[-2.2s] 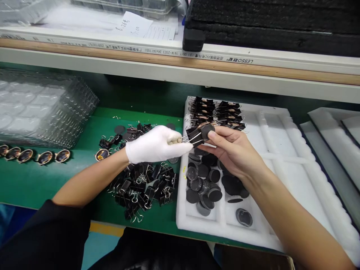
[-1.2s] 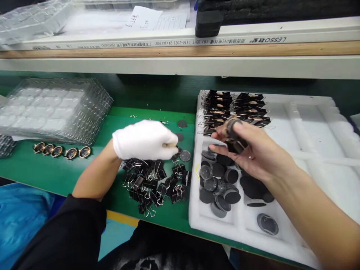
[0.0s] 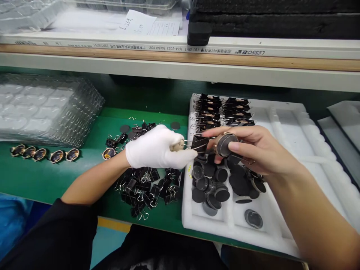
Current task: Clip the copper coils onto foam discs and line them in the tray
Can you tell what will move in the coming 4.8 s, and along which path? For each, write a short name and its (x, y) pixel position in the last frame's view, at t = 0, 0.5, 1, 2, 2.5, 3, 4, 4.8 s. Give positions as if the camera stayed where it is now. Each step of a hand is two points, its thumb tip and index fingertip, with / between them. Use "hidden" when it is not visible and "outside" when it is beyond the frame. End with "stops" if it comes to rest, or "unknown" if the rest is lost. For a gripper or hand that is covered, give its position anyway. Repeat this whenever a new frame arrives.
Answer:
copper coil ring: (224, 143) (223, 150) (223, 152) (228, 134) (278, 123) (249, 125) (241, 131) (241, 131)
dark foam disc: (227, 145) (223, 152) (223, 154) (226, 135) (273, 125) (246, 127) hidden hidden
black binder clip: hidden (238, 149) (237, 151) (238, 133) (285, 124) (254, 127) (249, 132) (249, 132)
black binder clip: (200, 144) (207, 151) (210, 153) (214, 130) (263, 119) (238, 123) (232, 131) (232, 131)
copper coil ring: (73, 154) (73, 154) (73, 154) (73, 154) (73, 154) (73, 154) (73, 154) (96, 157)
left hand: (192, 153)/(168, 152) (193, 155)/(172, 157) (200, 160)/(181, 161) (221, 138)/(215, 134) (269, 126)/(250, 128) (240, 130)/(231, 120) (15, 157)/(39, 146) (102, 161)/(92, 151)
right hand: (222, 147)/(214, 150) (222, 156)/(218, 155) (221, 159)/(217, 159) (239, 143)/(232, 128) (293, 127)/(277, 122) (256, 131)/(257, 123) unknown

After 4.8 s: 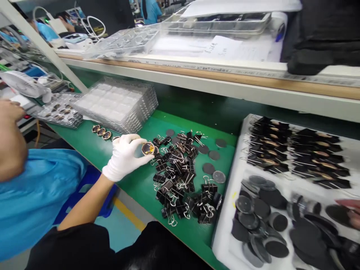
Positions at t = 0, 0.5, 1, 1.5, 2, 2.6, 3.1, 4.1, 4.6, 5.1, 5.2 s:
copper coil ring: (148, 149) (251, 168) (276, 175) (297, 163) (257, 178) (285, 192) (307, 161) (292, 161) (272, 171) (268, 194) (266, 193)
dark foam disc: hidden (276, 173) (272, 175) (295, 164) (255, 181) (284, 197) (308, 162) (296, 162) (277, 173) (273, 197) (270, 196)
black binder clip: hidden hidden hidden (200, 139) (258, 159) (269, 175) (271, 162) (294, 175) (279, 189) hidden hidden
black binder clip: hidden hidden hidden hidden hidden hidden hidden hidden (262, 150) (250, 174) (253, 172)
left hand: (151, 153)/(145, 143) (257, 182)/(243, 160) (276, 196)/(279, 163) (198, 153)/(189, 147) (248, 153)/(228, 154) (259, 188)/(226, 170) (255, 168)/(226, 163) (224, 160)/(210, 149) (259, 153)/(253, 148) (246, 181)/(222, 165) (245, 175)/(222, 164)

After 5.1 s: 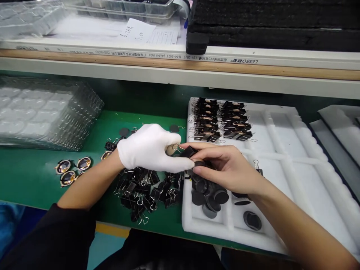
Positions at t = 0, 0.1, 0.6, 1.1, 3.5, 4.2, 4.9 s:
copper coil ring: (200, 165) (199, 165) (210, 148) (210, 153) (238, 143) stops
dark foam disc: (200, 167) (199, 167) (211, 150) (210, 155) hidden hidden hidden
black binder clip: (188, 153) (190, 150) (197, 147) (198, 152) (229, 141) stops
copper coil ring: hidden hidden hidden hidden (103, 184) (148, 167) (196, 142)
dark foam disc: hidden hidden hidden hidden hidden (176, 166) (198, 142)
left hand: (186, 160)/(166, 153) (185, 155)/(166, 152) (183, 147)/(173, 152) (187, 150)/(176, 156) (104, 192)/(96, 173) (153, 181)/(139, 161) (184, 155)/(174, 136)
right hand: (192, 169)/(187, 165) (196, 165)/(190, 162) (205, 151)/(201, 150) (204, 156)/(198, 156) unknown

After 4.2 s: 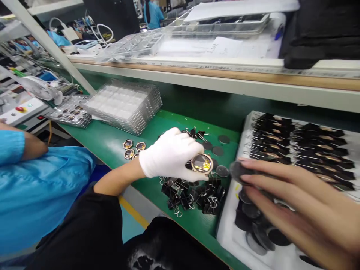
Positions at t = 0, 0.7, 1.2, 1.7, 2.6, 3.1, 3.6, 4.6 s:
copper coil ring: (202, 163) (266, 154) (273, 170) (269, 174) (287, 147) (284, 147) (300, 147) (271, 163)
dark foam disc: (238, 171) (269, 156) (277, 171) (272, 177) (291, 149) (287, 149) (307, 148) (274, 165)
black binder clip: hidden hidden (233, 158) (256, 161) (259, 152) (262, 148) (294, 161) (262, 176)
left hand: (207, 177)/(194, 155) (243, 164)/(232, 143) (235, 153)/(215, 153) (245, 170)/(216, 157) (250, 157)/(223, 159) (251, 155)/(228, 160) (223, 186)/(208, 176) (245, 155)/(224, 152)
right hand: (256, 185)/(243, 175) (266, 154)/(263, 151) (270, 169)/(267, 168) (266, 180)/(263, 173) (295, 145)/(282, 144) (289, 145)/(280, 144) (309, 139)/(300, 145) (264, 164)/(258, 155)

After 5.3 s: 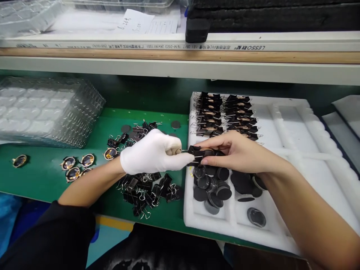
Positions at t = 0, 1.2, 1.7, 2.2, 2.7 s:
copper coil ring: (207, 152) (254, 139) (278, 92) (272, 97) (268, 100)
dark foam disc: (208, 155) (265, 144) (282, 95) (277, 99) hidden
black binder clip: hidden (270, 143) (285, 94) (279, 98) (276, 100)
black binder clip: (195, 154) (243, 136) (272, 89) (267, 95) (260, 99)
left hand: (188, 156)/(166, 159) (260, 145)/(228, 144) (283, 96)/(268, 94) (288, 101)/(272, 95) (266, 98)/(258, 94)
right hand: (200, 161)/(190, 154) (260, 147)/(254, 139) (295, 128)/(303, 119) (281, 130)/(287, 122) (279, 130)/(286, 122)

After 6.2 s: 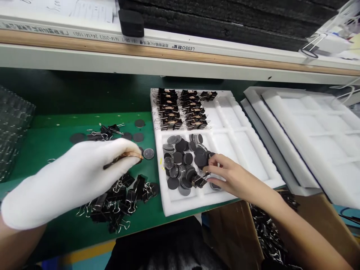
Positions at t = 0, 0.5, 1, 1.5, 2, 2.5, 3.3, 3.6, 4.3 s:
copper coil ring: (125, 157) (142, 149) (140, 140) (158, 132) (147, 172) (153, 145) (160, 134) (166, 126) (155, 145)
dark foam disc: hidden (162, 155) (142, 141) (159, 133) (148, 175) (155, 147) (162, 135) (167, 127) (156, 146)
black binder clip: hidden hidden hidden hidden hidden (149, 136) (151, 142) (158, 134) (162, 154)
left hand: (132, 161)/(135, 158) (144, 139)/(154, 144) (141, 143)/(150, 131) (122, 173)/(110, 169) (140, 161)/(128, 163) (150, 157)/(127, 159) (146, 154)/(125, 165) (137, 154)/(128, 160) (132, 142)/(114, 152)
right hand: (210, 176)/(207, 176) (181, 158)/(168, 164) (152, 149)/(141, 137) (159, 130)/(158, 129) (145, 172)/(142, 174) (152, 143)/(152, 145) (158, 130)/(158, 130) (164, 121)/(163, 125) (150, 147)/(149, 147)

